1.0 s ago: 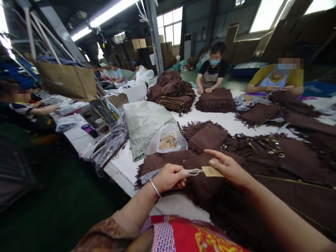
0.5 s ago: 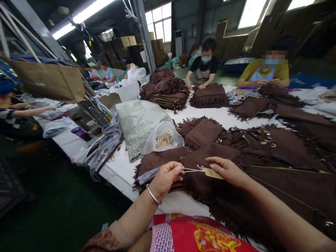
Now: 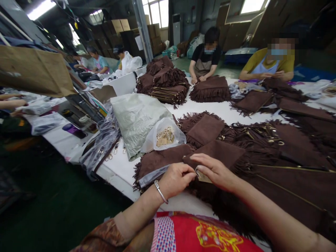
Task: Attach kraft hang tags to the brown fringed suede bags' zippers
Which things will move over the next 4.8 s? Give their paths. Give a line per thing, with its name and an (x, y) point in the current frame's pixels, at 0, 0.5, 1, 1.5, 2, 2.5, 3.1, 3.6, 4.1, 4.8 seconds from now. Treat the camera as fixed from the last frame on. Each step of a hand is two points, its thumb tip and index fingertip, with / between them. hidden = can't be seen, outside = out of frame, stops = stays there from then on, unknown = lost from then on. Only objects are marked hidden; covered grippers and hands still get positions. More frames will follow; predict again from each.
kraft hang tag with white string: (204, 177) hidden hidden hidden hidden (181, 169) hidden hidden hidden hidden
brown fringed suede bag: (218, 160) (218, 160) (215, 160) (215, 158) (215, 158) (213, 159) stops
left hand: (193, 175)/(195, 180) (183, 174)/(185, 181) (184, 169)/(181, 167) (185, 165)/(183, 170) (184, 166)/(183, 169) (181, 170)/(182, 173) (181, 172)/(180, 176) (183, 176)/(181, 179) (180, 175)/(180, 180) (183, 171)/(186, 171)
right hand: (198, 168)/(190, 162) (190, 178)/(184, 178) (191, 164)/(190, 166) (190, 163)/(190, 166) (190, 165)/(190, 169) (188, 169)/(188, 173) (188, 170)/(188, 174) (186, 170)/(189, 174) (187, 174)/(183, 175) (191, 176)/(185, 171)

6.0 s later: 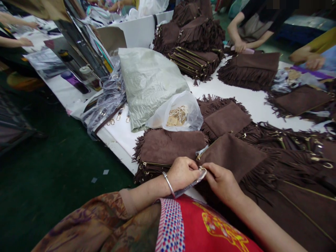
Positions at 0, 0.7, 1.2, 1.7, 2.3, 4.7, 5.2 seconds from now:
kraft hang tag with white string: hidden (202, 166) (202, 169) (209, 167) (209, 158) hidden hidden
brown fringed suede bag: hidden hidden hidden hidden hidden outside (300, 225)
left hand: (203, 172)/(199, 175) (196, 163)/(198, 167) (189, 162)/(191, 167) (187, 153)/(187, 156) (197, 149)/(186, 128) (206, 142)/(193, 135) (232, 175)/(223, 166)
right hand: (204, 171)/(201, 172) (200, 166)/(199, 166) (201, 174)/(197, 162) (209, 169)/(206, 166) (211, 157)/(211, 147) outside outside/(324, 215)

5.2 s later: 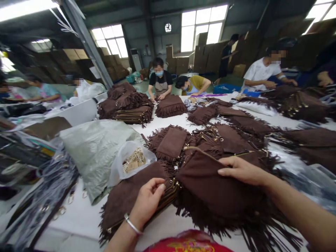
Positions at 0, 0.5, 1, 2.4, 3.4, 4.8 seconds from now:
brown fringed suede bag: (216, 188) (171, 183) (173, 166) (169, 201) (165, 196) (168, 192)
left hand: (165, 185)/(165, 181) (133, 180)/(132, 170) (151, 202)/(145, 181) (136, 201)/(138, 199) (135, 170)/(138, 169) (134, 156)/(134, 158)
right hand: (217, 172)/(214, 173) (179, 167)/(172, 163) (176, 148)/(177, 144) (161, 181)/(167, 181) (150, 178)/(149, 179) (154, 174)/(153, 178)

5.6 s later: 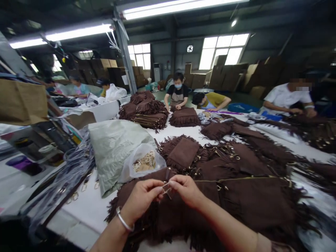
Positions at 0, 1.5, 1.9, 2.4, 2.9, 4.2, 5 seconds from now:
brown fringed suede bag: (186, 210) (174, 207) (174, 205) (171, 207) (171, 210) (178, 212) (186, 213)
kraft hang tag with white string: (166, 189) (154, 192) (154, 190) (152, 192) (153, 193) (157, 196) (161, 198)
left hand: (164, 188)/(166, 188) (158, 193)/(157, 194) (155, 191)/(157, 190) (153, 193)/(153, 194) (153, 195)/(153, 195) (155, 194)/(157, 193) (159, 203)/(158, 192)
right hand: (168, 183)/(169, 190) (160, 188)/(160, 191) (160, 186)/(161, 190) (158, 188)/(160, 191) (159, 190)/(159, 194) (160, 194)/(160, 198) (161, 200)/(161, 201)

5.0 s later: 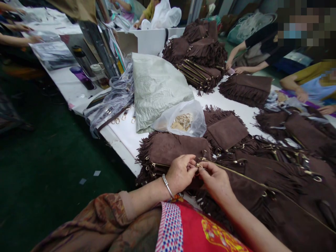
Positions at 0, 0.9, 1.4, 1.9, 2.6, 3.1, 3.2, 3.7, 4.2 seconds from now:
brown fringed suede bag: (220, 193) (223, 191) (223, 191) (223, 191) (207, 185) (262, 151) (307, 127) (292, 130) (292, 130)
kraft hang tag with white string: (198, 166) (200, 168) (207, 169) (212, 159) (184, 123) hidden hidden hidden hidden
brown fringed suede bag: hidden hidden hidden hidden hidden hidden (275, 187) (275, 187) (286, 198)
left hand: (194, 169)/(197, 158) (185, 156)/(189, 153) (190, 155)/(189, 156) (209, 165)/(220, 159) (189, 120)/(179, 121) (206, 126)/(196, 124) (213, 129)/(200, 126) (221, 139)/(207, 136) (219, 154)/(207, 150)
right hand: (199, 168)/(196, 168) (200, 170)/(196, 166) (207, 171)/(207, 173) (215, 160)/(211, 156) (224, 185)/(225, 181) outside/(335, 156) outside (313, 205)/(330, 187) outside/(329, 202)

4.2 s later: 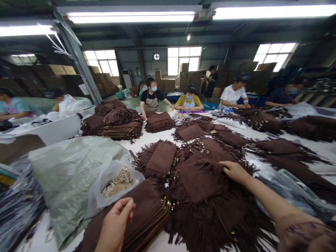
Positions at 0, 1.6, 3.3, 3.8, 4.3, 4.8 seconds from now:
brown fringed suede bag: (204, 182) (136, 249) (158, 217) (160, 223) (164, 229) (147, 235)
kraft hang tag with white string: hidden hidden hidden (121, 176) (132, 186) (127, 205)
left hand: (135, 201)/(134, 202) outside unknown
right hand: (224, 168)/(218, 163) (153, 194)/(151, 191) (145, 196)/(143, 194) (146, 196)/(143, 194) (137, 186)/(134, 174) (132, 204)/(134, 206)

